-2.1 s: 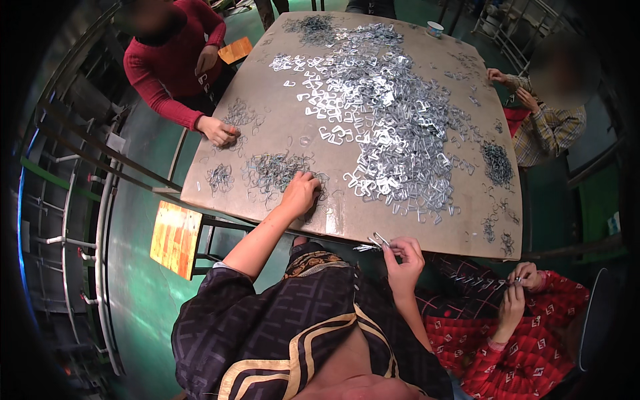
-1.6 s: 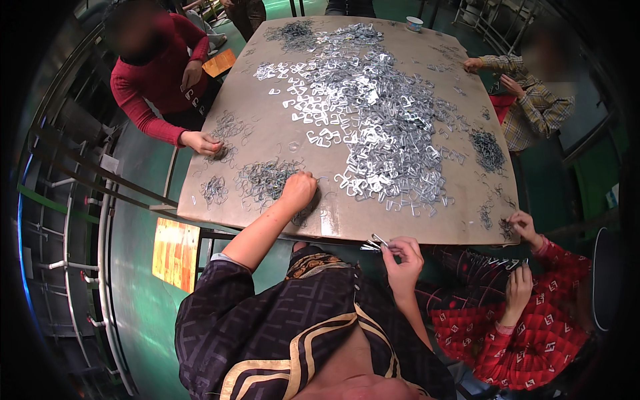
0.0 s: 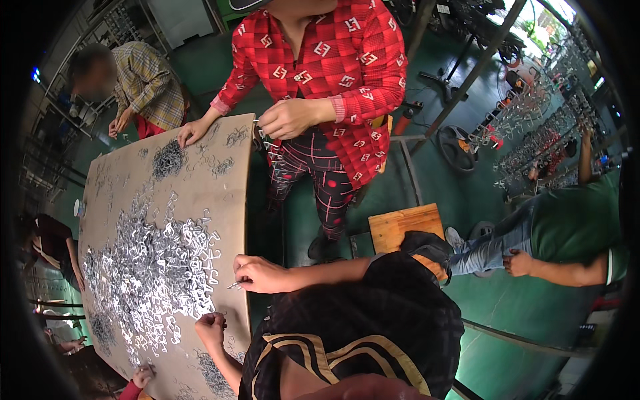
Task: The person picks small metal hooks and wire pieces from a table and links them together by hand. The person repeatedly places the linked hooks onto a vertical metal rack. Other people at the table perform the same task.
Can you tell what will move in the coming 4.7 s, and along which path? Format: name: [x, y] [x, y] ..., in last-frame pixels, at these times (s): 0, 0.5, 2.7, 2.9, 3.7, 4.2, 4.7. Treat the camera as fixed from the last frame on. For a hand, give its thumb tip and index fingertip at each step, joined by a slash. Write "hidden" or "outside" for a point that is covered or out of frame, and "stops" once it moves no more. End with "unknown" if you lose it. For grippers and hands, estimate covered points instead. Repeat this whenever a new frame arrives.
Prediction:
chain of linked metal hooks: [237, 285] [238, 290] [246, 309] [245, 309] [241, 304] [242, 310] [245, 314]
left hand: [218, 313]/[219, 316] [221, 317]/[216, 316] [194, 363]/[196, 363] [184, 355]/[187, 356] [238, 310]/[238, 309] [244, 313]/[239, 312] [247, 316]/[243, 317]
right hand: [242, 285]/[240, 282] [242, 290]/[240, 287] [249, 300]/[245, 298] [249, 302]/[245, 300] [245, 300]/[240, 297] [236, 267]/[230, 264] [224, 252]/[220, 245]

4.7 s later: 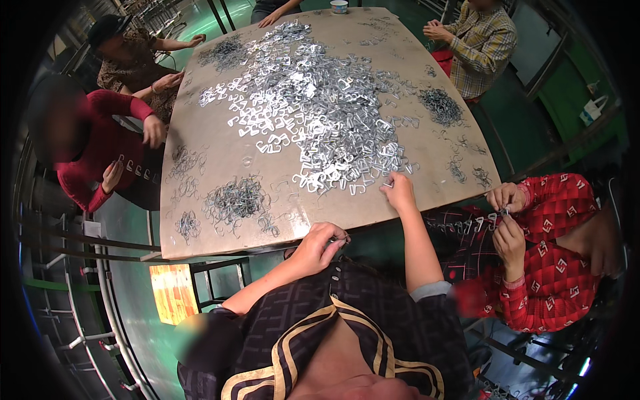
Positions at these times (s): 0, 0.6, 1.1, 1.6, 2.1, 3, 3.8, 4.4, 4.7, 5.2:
chain of linked metal hooks: [343, 241] [344, 228] [342, 233] [346, 239] [345, 228] [375, 237] [457, 295] [492, 339] [504, 352] [527, 381]
silver metal hook: [388, 184] [345, 212] [346, 222] [347, 230] [345, 221] [389, 235] [513, 307] [559, 370] hidden hidden
small bent wire piece: hidden hidden hidden hidden [240, 183] [389, 231] [520, 317] hidden hidden hidden
left hand: [340, 242]/[340, 239] [344, 231]/[343, 226] [307, 210]/[306, 205] [247, 184]/[245, 184] [242, 189]/[240, 185] [382, 239]/[382, 233] [377, 223]/[391, 213] [340, 208]/[351, 196] [340, 210]/[351, 197] [335, 203]/[345, 189]
right hand: [380, 189]/[387, 183] [353, 215]/[353, 216] [358, 226]/[362, 225] [357, 232]/[360, 228] [356, 226]/[358, 222] [385, 244]/[391, 240] [503, 318]/[510, 322] [551, 379]/[549, 382] unknown

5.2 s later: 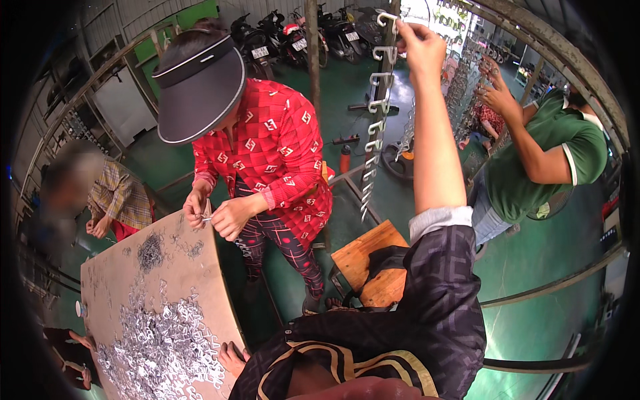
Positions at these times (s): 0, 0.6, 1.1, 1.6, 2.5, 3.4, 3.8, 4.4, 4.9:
chain of linked metal hooks: [377, 118] [407, 102] [396, 100] [396, 95] [402, 108] [408, 125] [396, 128] [405, 123] [403, 117]
left hand: [243, 351]/[229, 343] [239, 355]/[226, 347] [235, 351]/[229, 347] [234, 350]/[227, 347] [357, 221]/[355, 215] [385, 181]/[385, 175] [380, 192]/[381, 187] [384, 191]/[385, 184] [390, 188]/[389, 183]
right hand: [396, 21]/[399, 26] outside outside outside [443, 149]/[444, 150] [391, 174]/[390, 170] [385, 180]/[385, 180] [389, 180]/[388, 181] [392, 179]/[391, 180]

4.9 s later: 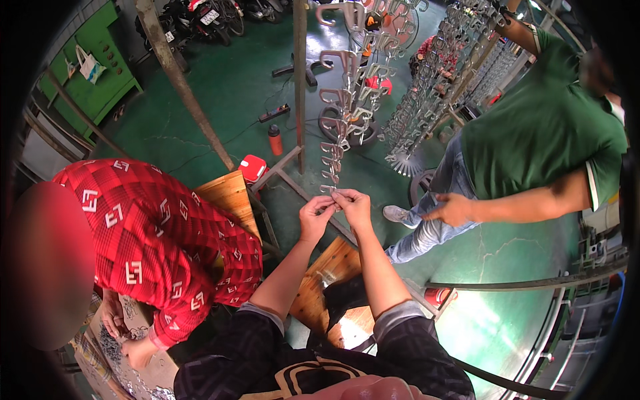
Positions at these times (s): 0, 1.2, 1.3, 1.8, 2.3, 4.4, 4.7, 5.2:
chain of linked metal hooks: [338, 102] [296, 109] [296, 109] [296, 109] [296, 109] [296, 109] [296, 109] hidden
small wire pieces: [332, 200] [333, 214] [340, 216] [371, 206] [363, 204] hidden hidden hidden
left hand: [334, 206]/[331, 199] [330, 214]/[331, 211] [336, 214]/[337, 212] [368, 204]/[369, 202] [362, 202]/[362, 201] [255, 378]/[252, 377] [253, 394]/[250, 392] outside/[236, 399]
right hand: [334, 194]/[333, 193] [385, 160]/[398, 148] [386, 157]/[398, 147] [386, 160]/[392, 146] [388, 153]/[392, 146] [260, 372]/[256, 366] outside/[235, 395] [247, 385]/[245, 381]

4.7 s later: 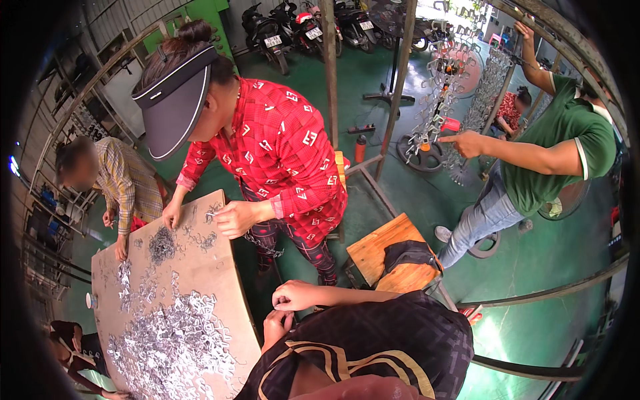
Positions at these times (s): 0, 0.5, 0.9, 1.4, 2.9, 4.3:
silver metal hook with wire link: hidden hidden hidden hidden [232, 319] [219, 334]
left hand: [291, 315]/[289, 312] [274, 317]/[272, 316] [244, 358]/[242, 356] [243, 368]/[243, 369] [226, 365]/[225, 367] [222, 379]/[222, 378]
right hand: [279, 308]/[279, 304] [292, 303]/[290, 300] [263, 326]/[262, 324] [240, 352]/[232, 348] [237, 323]/[229, 316] [226, 335]/[213, 331]

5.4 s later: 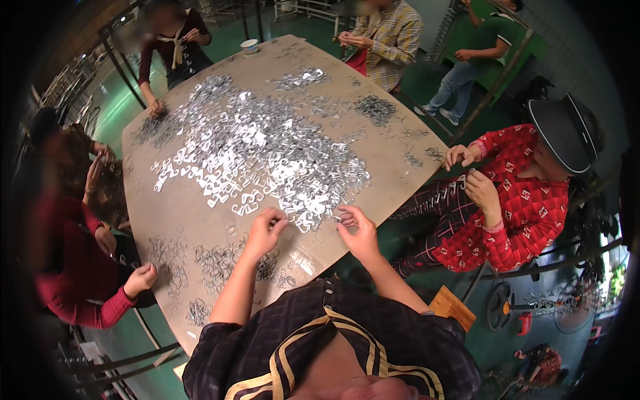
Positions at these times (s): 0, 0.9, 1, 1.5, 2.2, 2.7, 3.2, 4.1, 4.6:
silver metal hook with wire link: [337, 219] [299, 219] [302, 222] [308, 229] [328, 208] [357, 209] [361, 211] [379, 227] [395, 233]
left hand: [286, 223]/[284, 220] [293, 221]/[294, 221] [295, 223]/[296, 224] [304, 227]/[304, 229] [326, 220]/[325, 219] [268, 230]/[268, 227] [270, 235]/[268, 235] [285, 262]/[283, 261] [289, 232]/[287, 231]
right hand: [338, 225]/[340, 208] [342, 219]/[344, 212] [334, 218]/[335, 209] [327, 215]/[331, 207] [334, 211]/[333, 201] [358, 215]/[361, 201] [365, 220]/[370, 203] [375, 231]/[381, 216] [396, 242]/[406, 228]

